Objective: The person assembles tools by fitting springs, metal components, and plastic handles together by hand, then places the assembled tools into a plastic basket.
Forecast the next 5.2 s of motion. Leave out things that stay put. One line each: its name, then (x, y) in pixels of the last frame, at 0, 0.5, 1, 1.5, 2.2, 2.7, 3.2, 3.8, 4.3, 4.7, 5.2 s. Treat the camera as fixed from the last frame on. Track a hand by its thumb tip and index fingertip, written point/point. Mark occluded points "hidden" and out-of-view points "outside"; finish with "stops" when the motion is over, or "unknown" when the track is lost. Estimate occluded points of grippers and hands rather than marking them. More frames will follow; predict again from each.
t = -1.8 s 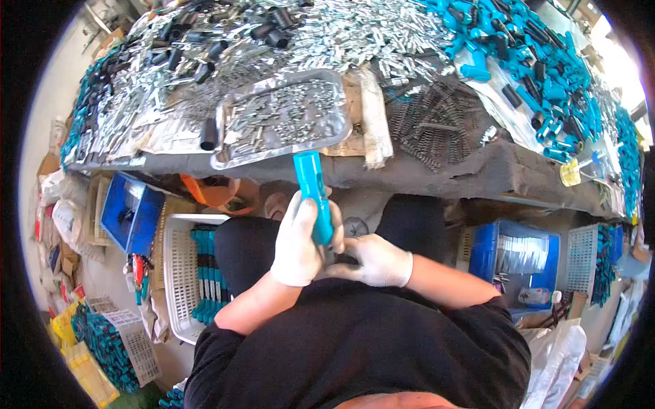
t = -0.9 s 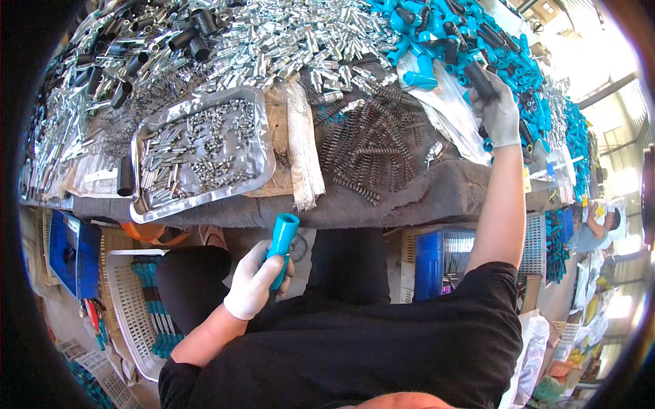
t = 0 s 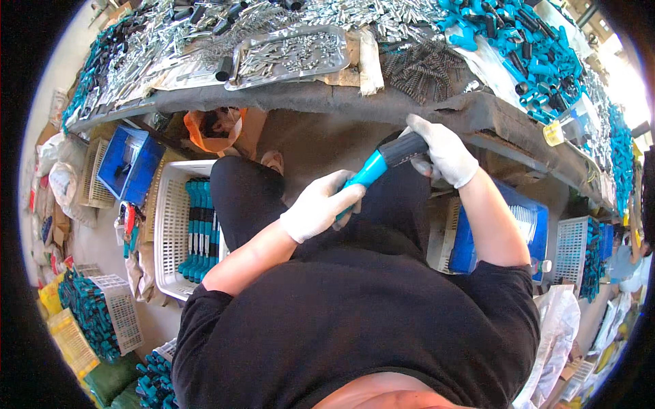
teal plastic tube with metal barrel: (362, 180) (353, 209) (376, 196) (372, 202) (347, 190) (343, 180) (336, 185) (345, 177) (355, 153) (353, 153) (340, 175)
black ribbed grip sleeve: (403, 148) (385, 173) (432, 175) (418, 172) (371, 158) (362, 155) (364, 165) (373, 157) (373, 132) (369, 129) (342, 149)
dark coil spring: hidden hidden hidden hidden hidden (414, 93) hidden hidden (376, 140) (378, 139) (385, 136)
teal and black pistol-grip handle: hidden hidden hidden hidden hidden hidden hidden hidden (509, 40) (528, 24) (437, 90)
left hand: (363, 190)/(362, 193) (364, 186)/(372, 195) (371, 212)/(367, 209) (370, 215)/(366, 210) (371, 201)/(366, 186) (366, 184)/(358, 178) (358, 193)/(357, 181) (367, 184)/(361, 168) (375, 163)/(366, 155) (372, 161)/(367, 152) (365, 180)/(359, 173)
right hand: (411, 118)/(405, 152) (382, 180)/(370, 150) (414, 195)/(406, 159) (398, 189)/(400, 179) (355, 168)/(360, 159) (412, 95)/(416, 88) (383, 149)/(386, 139) (382, 157)/(376, 148) (506, 52)/(509, 39) (537, 33)/(544, 33) (484, 95)/(476, 79)

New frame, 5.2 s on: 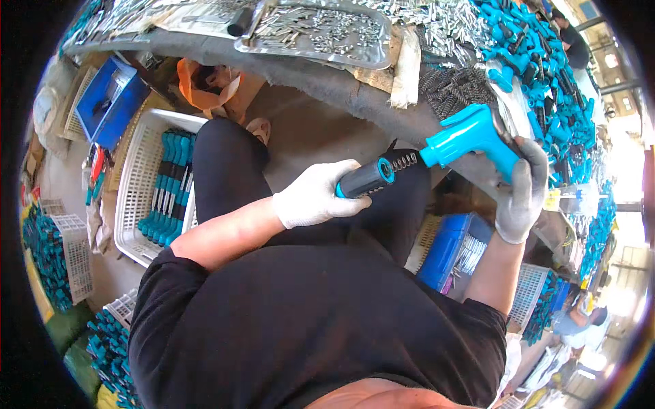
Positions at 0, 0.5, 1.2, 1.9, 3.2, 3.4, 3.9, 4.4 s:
teal plastic tube with metal barrel: (341, 189) (325, 209) (320, 211) hidden hidden hidden hidden hidden
black ribbed grip sleeve: (364, 179) (351, 198) (346, 200) (306, 209) (285, 194) (281, 202) (267, 172) (290, 203)
dark coil spring: (403, 162) (389, 180) (382, 174) hidden hidden hidden hidden hidden
teal and black pistol-grip handle: (474, 135) (464, 160) (465, 158) (384, 172) (376, 192) (378, 191) (384, 189) (373, 211)
left hand: (369, 205)/(361, 190) (354, 234)/(346, 221) (346, 239)/(348, 221) (315, 227)/(313, 216) (295, 206)/(291, 197) (292, 211)/(291, 201) (284, 183)/(283, 177) (298, 206)/(303, 191)
right hand: (519, 163)/(516, 141) (501, 206)/(520, 178) (502, 201)/(511, 168) (371, 204)/(404, 165) (418, 170)/(408, 152) (360, 207)/(339, 192) (419, 173)/(405, 156) (399, 149)/(384, 128)

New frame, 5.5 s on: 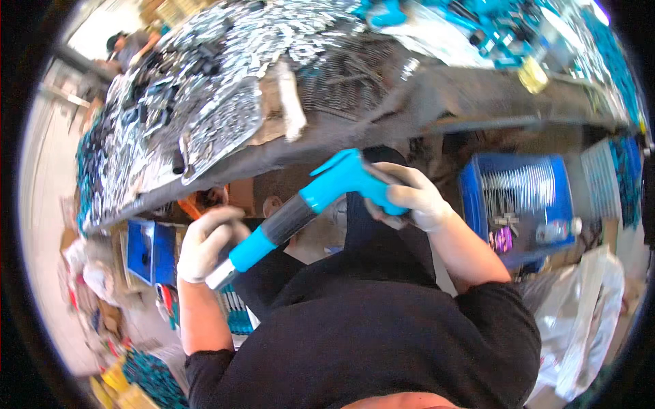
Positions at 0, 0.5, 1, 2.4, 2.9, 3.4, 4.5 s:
teal plastic tube with metal barrel: (253, 248) (266, 216) (275, 195) (288, 248) stops
black ribbed grip sleeve: (289, 219) (250, 215) (271, 221) (310, 247) stops
teal and black pistol-grip handle: (353, 178) (255, 239) (258, 240) hidden hidden hidden hidden
silver metal nozzle: hidden hidden (344, 27) hidden hidden (335, 222) (316, 231)
left hand: (231, 236)/(238, 213) (238, 180)/(246, 183) (284, 189)/(294, 188) (304, 250)/(301, 238) (310, 247)/(305, 236) stops
right hand: (395, 191)/(359, 181) (332, 73)/(327, 66) (352, 35)/(349, 32) (315, 231)/(320, 223) (321, 230)/(327, 222) (325, 227)/(326, 217) (319, 233)/(321, 219)

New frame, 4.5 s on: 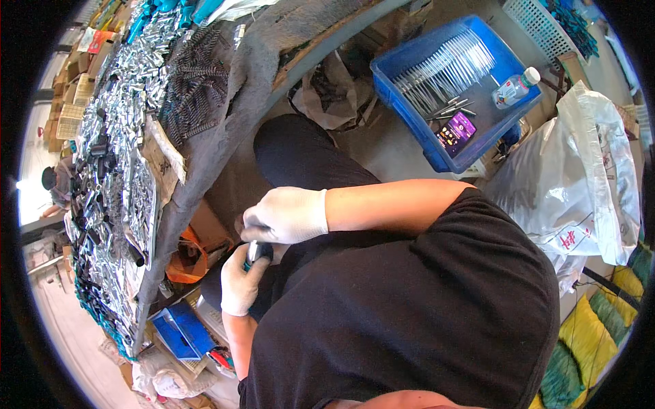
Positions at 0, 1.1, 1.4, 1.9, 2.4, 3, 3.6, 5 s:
teal plastic tube with metal barrel: (248, 266) (245, 286) (236, 274) (226, 257) (217, 243) (266, 201) hidden (226, 252)
black ribbed grip sleeve: (263, 252) hidden hidden hidden (229, 226) (268, 193) hidden (216, 238)
teal and black pistol-grip handle: hidden hidden hidden hidden (251, 208) (271, 178) hidden (202, 227)
silver metal nozzle: (254, 243) (242, 263) (241, 259) (203, 274) (199, 272) (254, 221) hidden hidden
left hand: (265, 260)/(258, 250) (260, 277)/(253, 271) (256, 277)/(248, 273) (225, 285)/(215, 280) (200, 251)/(219, 241) (236, 222)/(249, 219) (267, 212)/(244, 181) (224, 276)/(224, 268)
right hand: (255, 244)/(252, 229) (250, 282)/(241, 262) (236, 282)/(238, 258) (224, 300)/(207, 272) (262, 219)/(260, 208) (275, 187)/(271, 172) (286, 195)/(278, 190) (229, 220)/(222, 198)

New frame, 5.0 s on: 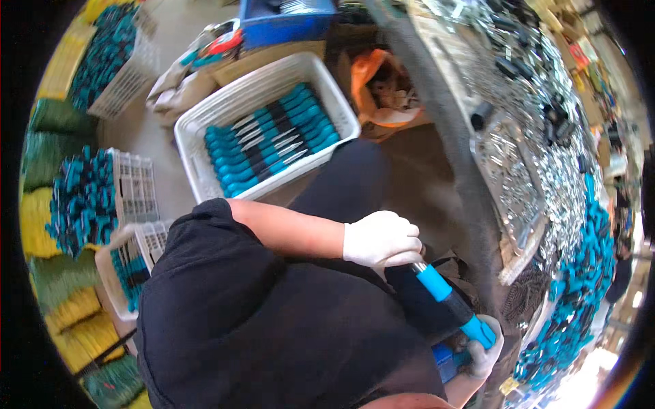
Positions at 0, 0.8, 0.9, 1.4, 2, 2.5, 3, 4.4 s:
teal and black pistol-grip handle: (479, 333) (315, 166) (294, 146) (315, 134) (314, 131) (314, 130) hidden hidden
left hand: (412, 262)/(415, 255) (300, 165)/(301, 148) (293, 145)/(293, 135) (303, 144)/(300, 136) (301, 138)/(296, 136) (302, 147)/(302, 146) (316, 130)/(315, 128) (442, 263)/(443, 256)
right hand: (464, 338)/(472, 315) (349, 168)/(354, 158) (356, 178)/(360, 161) (343, 190)/(340, 171) (343, 185)/(338, 167) (347, 183)/(338, 169) (328, 170)/(327, 163) (531, 113)/(534, 109)

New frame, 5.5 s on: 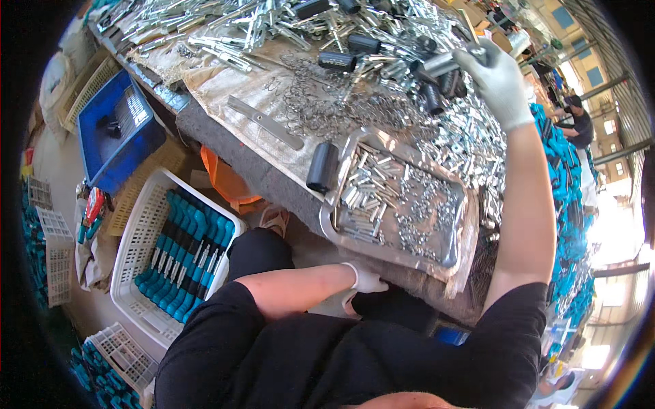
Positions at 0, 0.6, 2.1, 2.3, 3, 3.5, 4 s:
slotted silver metal tube: (450, 61) (386, 334) (374, 340) (383, 341) (417, 331) (417, 319) (413, 325)
thin metal rod: hidden hidden (383, 356) (385, 356) (403, 360) (398, 342) (392, 343)
left hand: (390, 289)/(393, 275) (387, 355)/(384, 351) (365, 330)/(375, 318) (382, 335)/(383, 319) (420, 339)/(421, 314) (413, 322)/(415, 318) (406, 327)/(403, 338)
right hand: (453, 56)/(464, 53) (382, 345)/(392, 332) (385, 368)/(381, 362) (386, 367)/(380, 361) (392, 373)/(391, 359) (397, 367)/(396, 359) (496, 296)/(494, 291)

